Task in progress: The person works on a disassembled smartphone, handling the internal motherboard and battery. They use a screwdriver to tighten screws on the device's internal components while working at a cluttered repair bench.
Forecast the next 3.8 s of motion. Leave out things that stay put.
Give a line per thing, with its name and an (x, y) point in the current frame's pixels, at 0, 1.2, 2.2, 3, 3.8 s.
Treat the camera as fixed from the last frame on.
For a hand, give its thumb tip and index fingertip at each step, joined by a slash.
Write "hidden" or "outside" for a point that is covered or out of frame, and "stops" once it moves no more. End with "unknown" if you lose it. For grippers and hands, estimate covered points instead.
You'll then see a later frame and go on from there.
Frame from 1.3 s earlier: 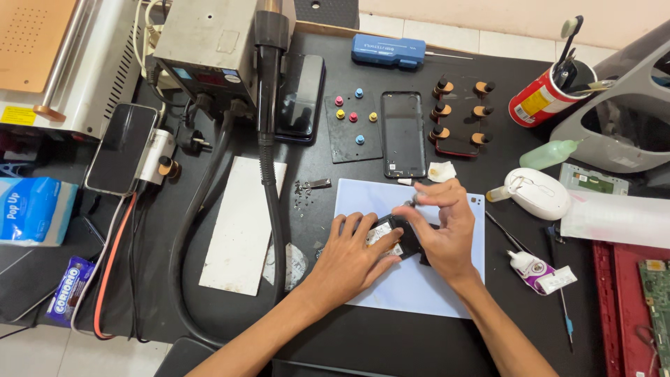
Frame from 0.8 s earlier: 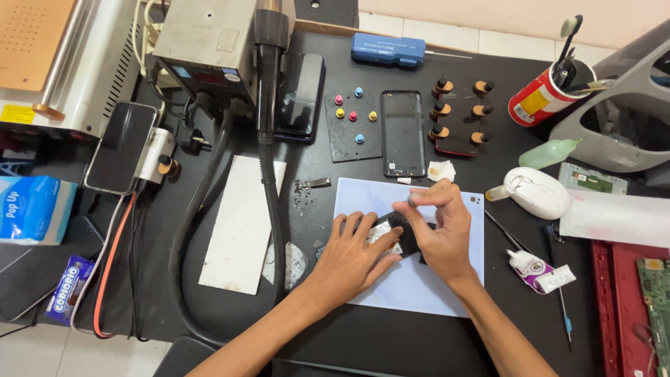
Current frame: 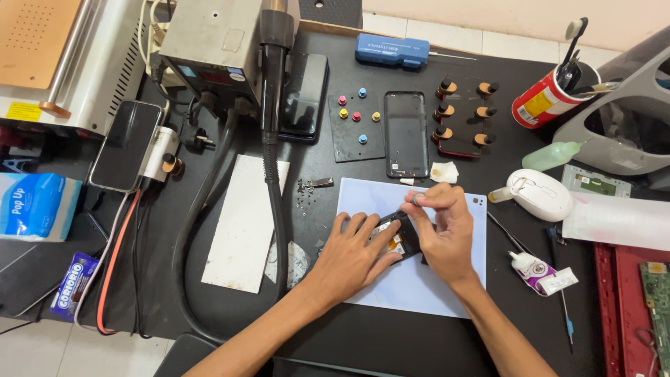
small precision screwdriver: (411, 202) (411, 206) (402, 206) (490, 244) hidden
disassembled smartphone with exposed battery: (383, 242) (385, 244) (381, 247) (383, 247) (391, 254)
left hand: (398, 258)/(393, 224) (397, 267)/(393, 221) (396, 270)/(391, 228) (396, 272)/(398, 217) (396, 281)/(406, 226)
right hand: (409, 209)/(419, 201) (405, 213)/(426, 195) (404, 222)/(418, 204) (480, 259)/(518, 223) (433, 258)/(447, 216)

